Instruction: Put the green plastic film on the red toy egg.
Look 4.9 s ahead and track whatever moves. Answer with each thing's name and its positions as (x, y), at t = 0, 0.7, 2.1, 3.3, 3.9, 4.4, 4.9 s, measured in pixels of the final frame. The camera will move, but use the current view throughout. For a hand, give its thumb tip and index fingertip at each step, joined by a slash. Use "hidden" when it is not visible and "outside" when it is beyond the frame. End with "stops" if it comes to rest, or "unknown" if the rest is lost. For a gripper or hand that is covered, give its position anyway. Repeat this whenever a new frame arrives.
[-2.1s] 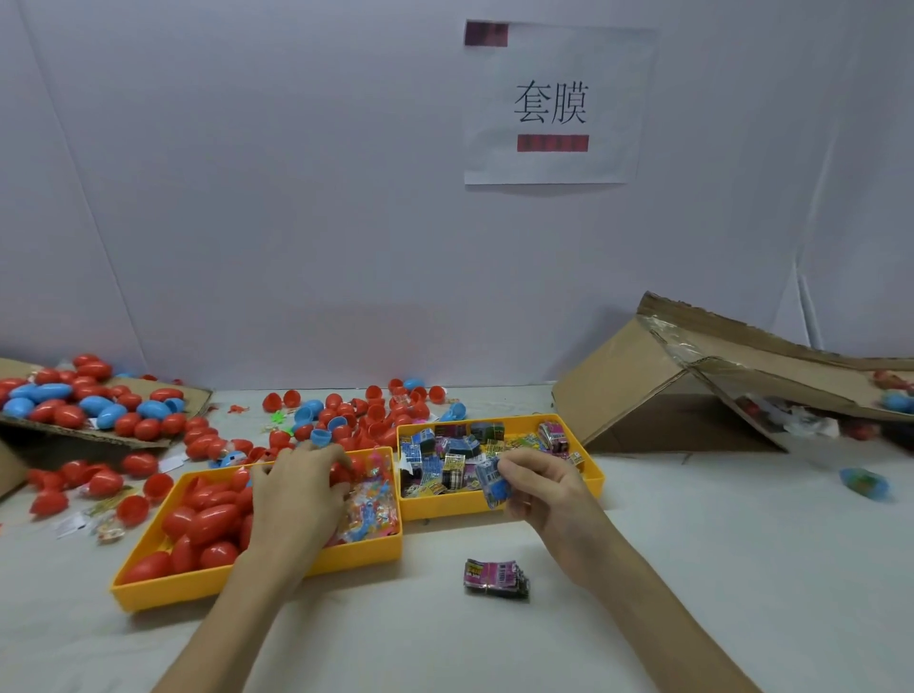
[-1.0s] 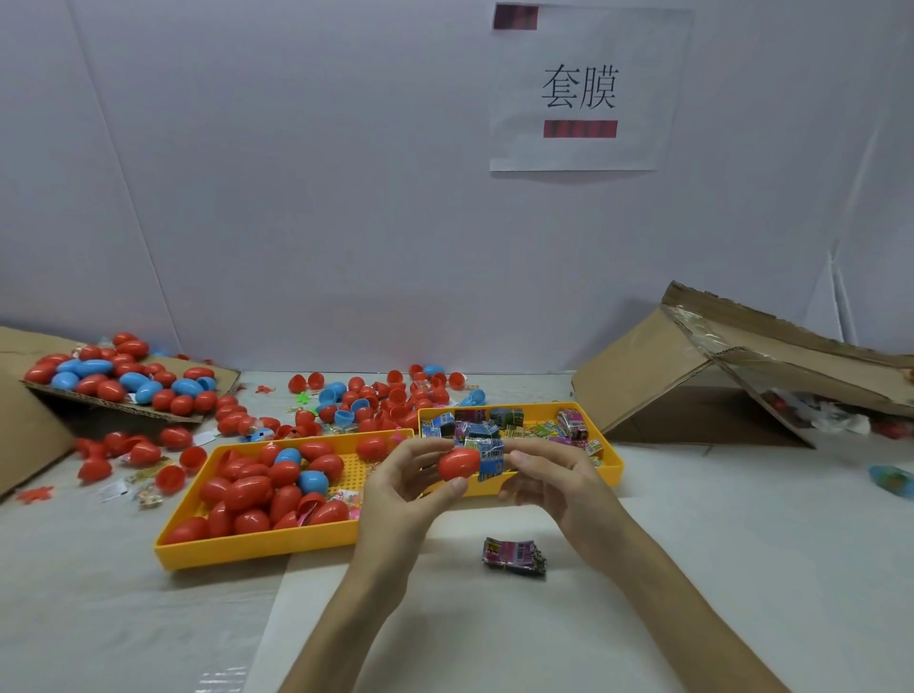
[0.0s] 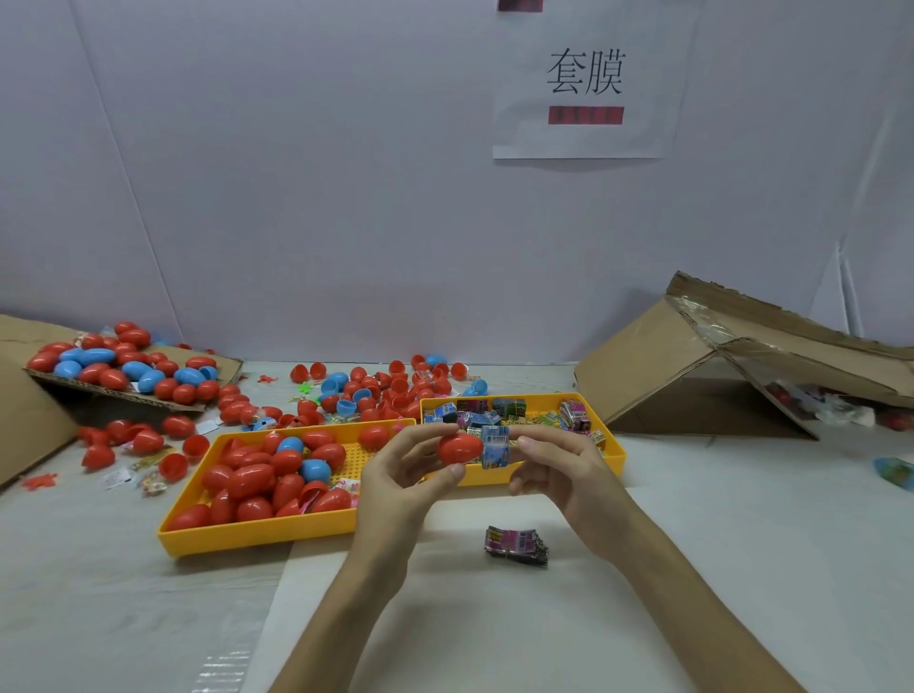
red toy egg: (460, 449) (462, 455) (472, 470) (472, 474) (463, 456) (465, 459) (470, 452)
blue plastic film sleeve: (494, 447) (486, 450) (492, 464) (486, 468) (465, 434) stops
left hand: (468, 465)/(456, 426) (471, 454)/(470, 423) (485, 473)/(488, 446) (490, 476)/(486, 453) (462, 457)/(456, 439) (451, 443)/(461, 442) (455, 449)/(468, 438)
right hand: (515, 438)/(494, 429) (507, 448)/(486, 442) (496, 457)/(492, 452) (486, 474)/(485, 460) (462, 482)/(480, 444) (475, 472)/(477, 446) (483, 468)/(488, 438)

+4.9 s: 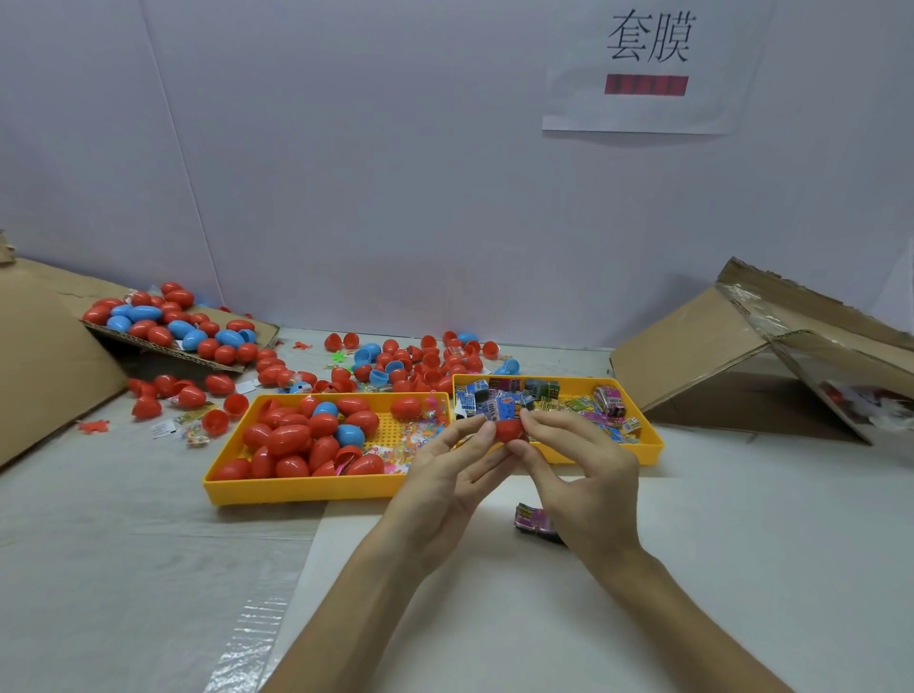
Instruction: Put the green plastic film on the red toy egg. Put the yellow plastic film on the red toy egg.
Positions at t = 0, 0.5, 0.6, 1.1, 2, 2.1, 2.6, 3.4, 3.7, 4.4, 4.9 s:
blue plastic film sleeve: (503, 409) (499, 415) (501, 412) (505, 412) (497, 416) (498, 417) (507, 415) (498, 418) (499, 421) (507, 427) (510, 425)
left hand: (494, 423)/(505, 414) (492, 417)/(515, 411) (494, 417)/(516, 414) (499, 422)/(523, 424) (497, 418)/(529, 430) (497, 419)/(529, 434) (506, 426)/(534, 436) (493, 421)/(505, 396) (493, 424)/(506, 403) (524, 444)/(512, 408) (518, 433)/(514, 406)
right hand: (519, 444)/(526, 414) (502, 448)/(516, 399) (507, 443)/(517, 402) (514, 448)/(526, 413) (509, 450)/(516, 413) (509, 450)/(517, 413) (521, 444)/(529, 413) (513, 443)/(519, 411) (516, 445)/(518, 417) (535, 433)/(534, 430) (530, 435)/(531, 433)

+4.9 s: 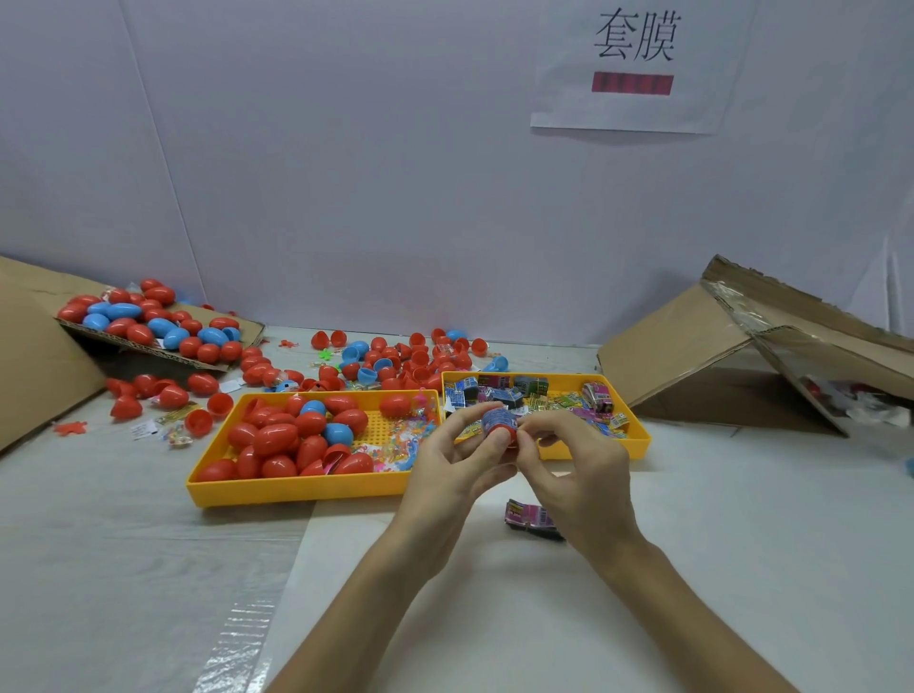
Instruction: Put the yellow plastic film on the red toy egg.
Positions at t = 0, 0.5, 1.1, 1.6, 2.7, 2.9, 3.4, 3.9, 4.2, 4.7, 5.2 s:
red toy egg: (501, 429) (498, 428) (671, 304) hidden hidden hidden hidden hidden hidden hidden hidden
blue plastic film sleeve: (500, 421) (501, 428) (677, 311) hidden hidden hidden hidden hidden hidden hidden hidden
pink plastic film sleeve: (530, 514) (530, 514) (542, 518) (545, 514) (543, 505) (581, 465) (530, 488) (520, 462) (523, 457) (520, 455) (513, 451)
left hand: (508, 429)/(504, 402) (480, 414)/(500, 409) (529, 518)/(551, 492) (534, 526)/(546, 485) (527, 523)/(528, 480) (531, 520)/(531, 475) (531, 486)/(541, 488) (518, 457)/(514, 461) (509, 448)/(525, 462) (498, 447)/(511, 452) (504, 445)/(499, 447)
right hand: (520, 431)/(521, 429) (512, 432)/(506, 414) (679, 339)/(657, 323) (557, 443)/(555, 453) (561, 490)/(550, 474) (590, 457)/(578, 432) (532, 468)/(522, 439) (514, 452)/(522, 460) (523, 447)/(527, 453) (525, 444)/(523, 451) (524, 448)/(518, 455)

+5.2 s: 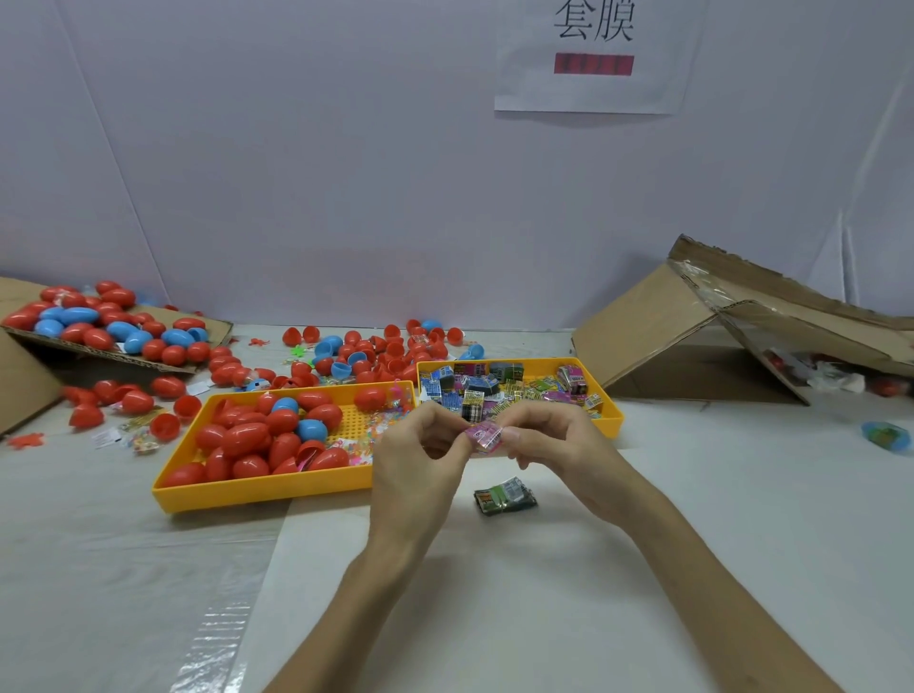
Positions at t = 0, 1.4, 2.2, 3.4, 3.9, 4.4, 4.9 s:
pink plastic film sleeve: (486, 436) (490, 447) (505, 439) (507, 414) (500, 421) (495, 425) (491, 429)
red toy egg: hidden hidden hidden (451, 411) (468, 425) stops
left hand: (479, 431)/(473, 434) (474, 440)/(485, 426) (269, 440)/(241, 395) (461, 423)/(447, 387) (481, 436)/(473, 403) (482, 428)/(483, 408) (482, 430)/(481, 408)
right hand: (497, 432)/(492, 440) (492, 434)/(484, 441) (503, 427)/(499, 435) (514, 411)/(509, 404) (511, 417)/(503, 411) (505, 423)/(496, 419) (492, 433)/(493, 418)

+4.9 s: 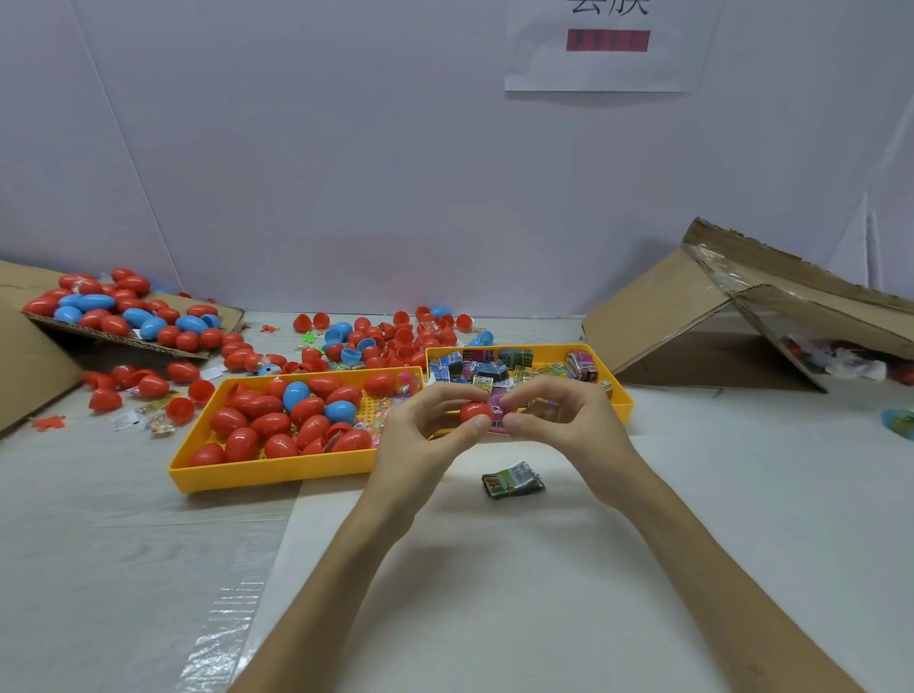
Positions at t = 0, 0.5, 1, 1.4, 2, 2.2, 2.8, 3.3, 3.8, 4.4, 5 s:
pink plastic film sleeve: (498, 413) (498, 414) (495, 416) (496, 417) (479, 391) (479, 386) (481, 380) (483, 376) (486, 381) (491, 395) (485, 390)
red toy egg: (477, 414) (478, 416) (477, 420) (480, 423) (475, 406) (479, 403) (481, 400) (483, 396) (480, 397) (479, 402) (473, 402)
left hand: (490, 414)/(489, 392) (494, 423)/(489, 397) (496, 428)/(494, 403) (501, 429)/(495, 405) (483, 410)/(467, 397) (481, 409)/(468, 399) (471, 392)/(474, 391) (474, 398)/(475, 383) (466, 393)/(472, 376) (481, 407)/(480, 380) (479, 402)/(472, 377)
right hand: (500, 417)/(501, 402) (501, 414)/(504, 409) (500, 418)/(502, 411) (498, 419)/(500, 409) (478, 427)/(495, 401) (477, 425)/(489, 391) (485, 416)/(495, 382) (492, 410)/(499, 379) (503, 392)/(506, 364) (508, 393)/(508, 393) (500, 396)/(514, 395)

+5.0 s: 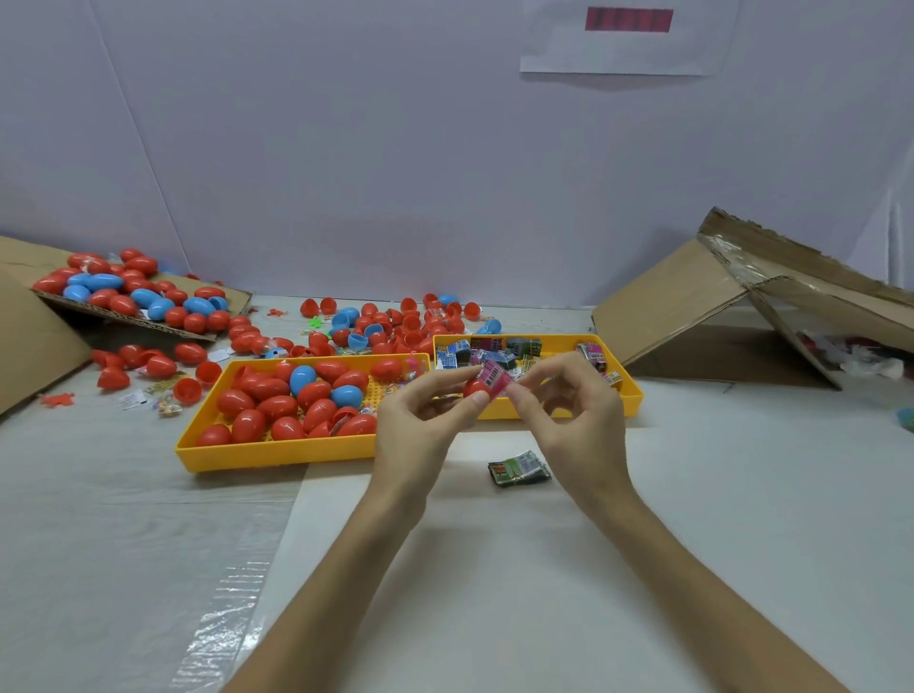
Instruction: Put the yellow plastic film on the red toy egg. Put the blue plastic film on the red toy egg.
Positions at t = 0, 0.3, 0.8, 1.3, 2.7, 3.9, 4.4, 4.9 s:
left hand: (488, 389)/(481, 364) (488, 393)/(480, 373) (483, 386)/(468, 365) (495, 394)/(487, 359) (482, 387)/(487, 369) (482, 386)/(496, 379) (475, 377)/(505, 379) (476, 381)/(506, 381)
right hand: (509, 384)/(524, 383) (490, 406)/(503, 376) (498, 394)/(500, 378) (504, 385)/(507, 379) (490, 404)/(509, 376) (498, 398)/(509, 378) (495, 401)/(509, 371) (500, 400)/(510, 368)

